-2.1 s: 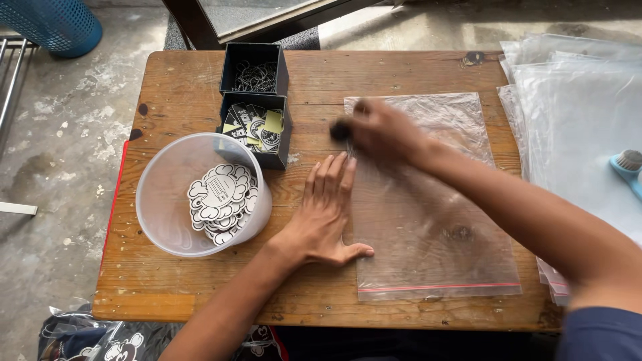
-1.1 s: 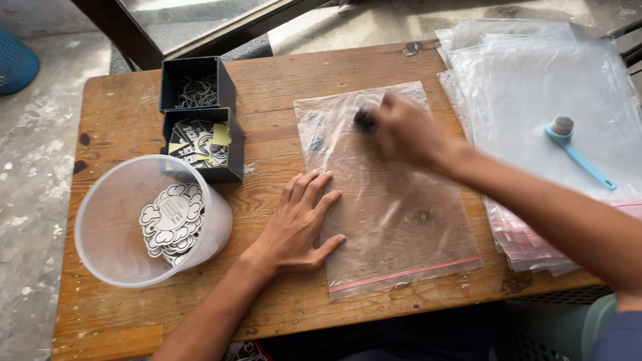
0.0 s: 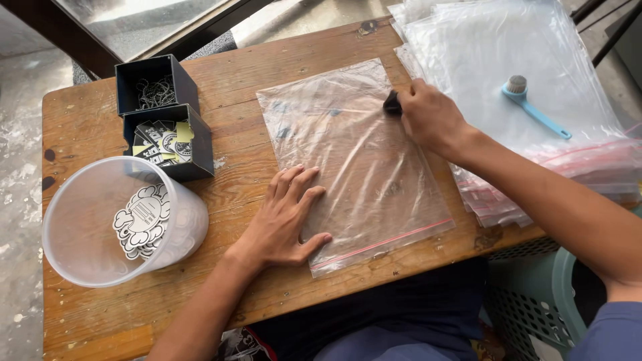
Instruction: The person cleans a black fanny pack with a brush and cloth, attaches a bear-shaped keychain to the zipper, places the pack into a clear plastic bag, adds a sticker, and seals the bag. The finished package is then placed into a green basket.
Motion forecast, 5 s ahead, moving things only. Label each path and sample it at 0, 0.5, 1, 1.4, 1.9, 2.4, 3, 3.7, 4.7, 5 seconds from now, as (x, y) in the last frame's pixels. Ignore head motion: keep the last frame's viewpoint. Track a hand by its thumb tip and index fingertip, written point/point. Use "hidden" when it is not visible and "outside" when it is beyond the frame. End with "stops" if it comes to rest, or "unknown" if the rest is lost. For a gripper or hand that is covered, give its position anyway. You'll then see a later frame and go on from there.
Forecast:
black cloth: (392, 104) (409, 143) (404, 195) (300, 205) (379, 234) (515, 133) (433, 152) (296, 221) (262, 92) (295, 170)
clear plastic zip bag: (350, 165) (350, 166) (349, 167) (350, 167) (351, 167) (373, 148) (366, 166) (358, 164) (355, 161) (348, 163)
left hand: (330, 239)/(323, 192) (337, 252)/(333, 202) (333, 236)/(336, 201) (283, 188)/(321, 170) (306, 222)/(324, 208) (300, 155)/(303, 165) (281, 121)/(300, 130) (292, 183)/(295, 157) (321, 244)/(287, 162) (322, 234)/(284, 158)
right hand: (401, 119)/(404, 111) (413, 167)/(415, 157) (415, 218)/(414, 209) (319, 223)/(310, 214) (392, 233)/(379, 233) (534, 122)/(527, 113) (446, 148)/(441, 138) (317, 219)/(302, 213) (274, 94)/(269, 87) (307, 175)/(302, 167)

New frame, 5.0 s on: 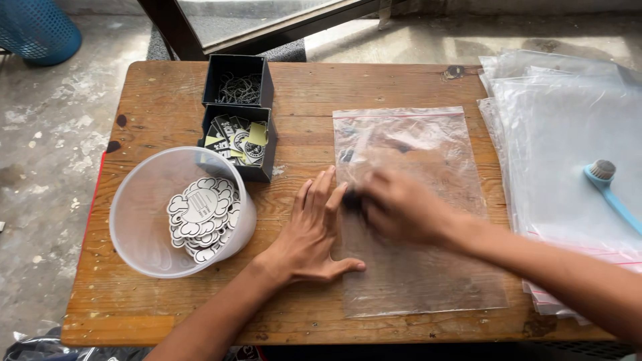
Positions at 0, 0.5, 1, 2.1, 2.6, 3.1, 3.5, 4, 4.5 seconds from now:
black cloth: (352, 199) (376, 101) (388, 160) (373, 263) (376, 270) (434, 270) (449, 265) (342, 250) (415, 243)
left hand: (366, 273)/(348, 186) (366, 280)/(358, 193) (369, 292)/(362, 196) (368, 306)/(368, 225) (371, 313)/(373, 230) (372, 313)/(374, 232) (369, 260)/(371, 233) (352, 236)/(373, 219) (348, 232)/(369, 214)
right hand: (363, 207)/(359, 197) (388, 111)/(384, 101) (401, 166)/(398, 158) (393, 264)/(389, 252) (398, 275)/(392, 264) (455, 286)/(454, 280) (455, 286)/(457, 282) (350, 271)/(349, 261) (350, 271)/(341, 264)

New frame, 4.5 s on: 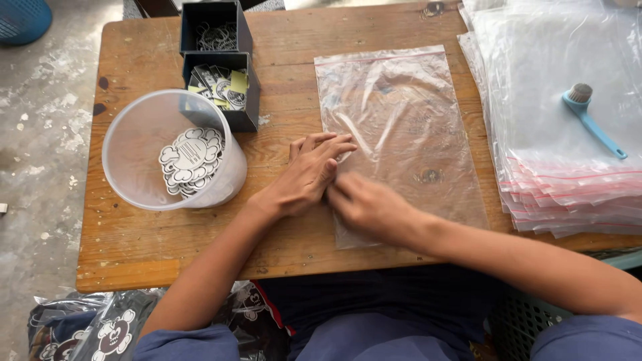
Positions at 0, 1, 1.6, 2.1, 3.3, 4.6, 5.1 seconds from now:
black cloth: (400, 177) (552, 145) stops
clear plastic zip bag: (397, 143) (395, 143) (385, 127) stops
black fanny pack with bear tag: hidden hidden hidden hidden hidden outside (609, 264)
left hand: (335, 163)/(356, 151) (370, 161)/(366, 161) (301, 80)/(289, 63) (373, 212)/(372, 203) (459, 256)/(445, 222) (638, 307)/(626, 277) (574, 207)/(571, 152)
right hand: (341, 208)/(333, 202) (539, 156)/(518, 131) (460, 137)/(452, 138) (440, 159)/(452, 129) (555, 263)/(562, 240) outside outside

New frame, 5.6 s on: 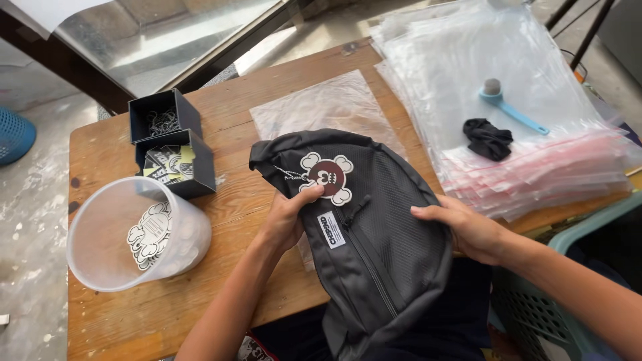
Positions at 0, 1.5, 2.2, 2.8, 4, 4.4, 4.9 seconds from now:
clear plastic zip bag: (323, 120) (326, 161) (330, 153) (317, 145) (304, 146) (313, 147) (331, 143)
black fanny pack with bear tag: (366, 231) (448, 231) (469, 262) (403, 232) (357, 212) (354, 212) (352, 198)
left hand: (325, 187)/(323, 174) (358, 249)/(350, 234) (349, 189)/(348, 198) (360, 181)/(359, 184) (350, 318)/(337, 218) (345, 293)/(333, 220) (341, 319)/(325, 215)
right hand: (412, 214)/(398, 208) (454, 219)/(455, 191) (471, 255)/(462, 217) (390, 210)/(408, 171) (422, 292)/(394, 173) (423, 279)/(396, 187) (404, 263)/(406, 195)

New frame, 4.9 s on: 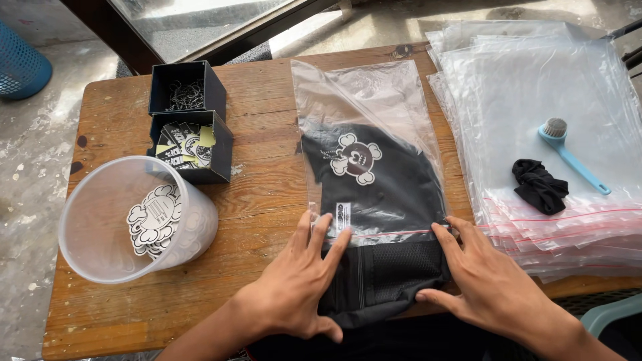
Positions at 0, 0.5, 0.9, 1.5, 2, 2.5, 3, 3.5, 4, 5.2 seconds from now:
clear plastic zip bag: (368, 152) (371, 143) (375, 143) (376, 141) (372, 140) (376, 139) (383, 144) (383, 151) (381, 161) (358, 175)
black fanny pack with bear tag: (376, 216) (379, 184) (378, 169) (378, 165) (377, 169) (379, 164) (386, 158) (383, 153) (381, 155) (371, 163)
left hand: (341, 344)/(345, 230) (344, 267)/(343, 228) (354, 270)/(342, 214) (344, 220)/(330, 215) (345, 219)/(340, 214) (336, 225)/(347, 217) (342, 256)/(341, 229) (344, 245)/(327, 227) (342, 242)/(325, 213) (159, 205)/(144, 189)
right hand: (418, 296)/(436, 224) (425, 264)/(436, 208) (450, 221)/(442, 211) (454, 220)/(450, 212) (406, 250)/(433, 205) (421, 222)/(451, 223) (425, 217)/(454, 223) (436, 221)/(438, 222) (444, 234)/(445, 220) (199, 151)/(193, 146)

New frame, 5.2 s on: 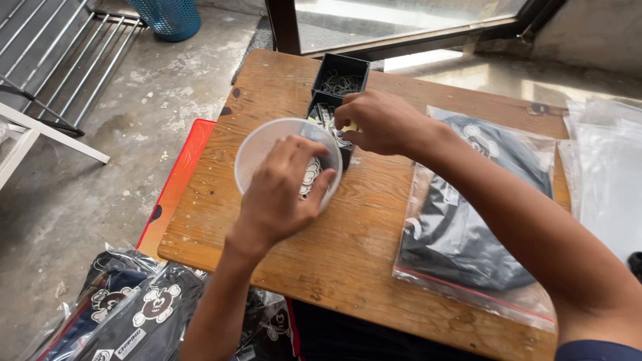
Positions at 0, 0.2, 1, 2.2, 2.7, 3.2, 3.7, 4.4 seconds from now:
clear plastic zip bag: (480, 211) (480, 211) (480, 211) (500, 196) (493, 207) (488, 203) (488, 202) (493, 201)
small square white sticker: hidden hidden (443, 159) (484, 196) stops
left hand: (331, 171)/(326, 153) (330, 173)/(328, 155) (399, 219)/(400, 212) (497, 269)/(493, 265) (462, 277)/(453, 266) (462, 285)/(455, 269) (463, 284)/(470, 260) (471, 285)/(477, 269)
right hand: (348, 138)/(345, 132) (343, 134)/(336, 133) (462, 167)/(456, 152) (445, 286)/(476, 250) (540, 312)/(568, 318) (556, 322)/(566, 313) (570, 309)/(570, 312) (564, 310)/(567, 318)

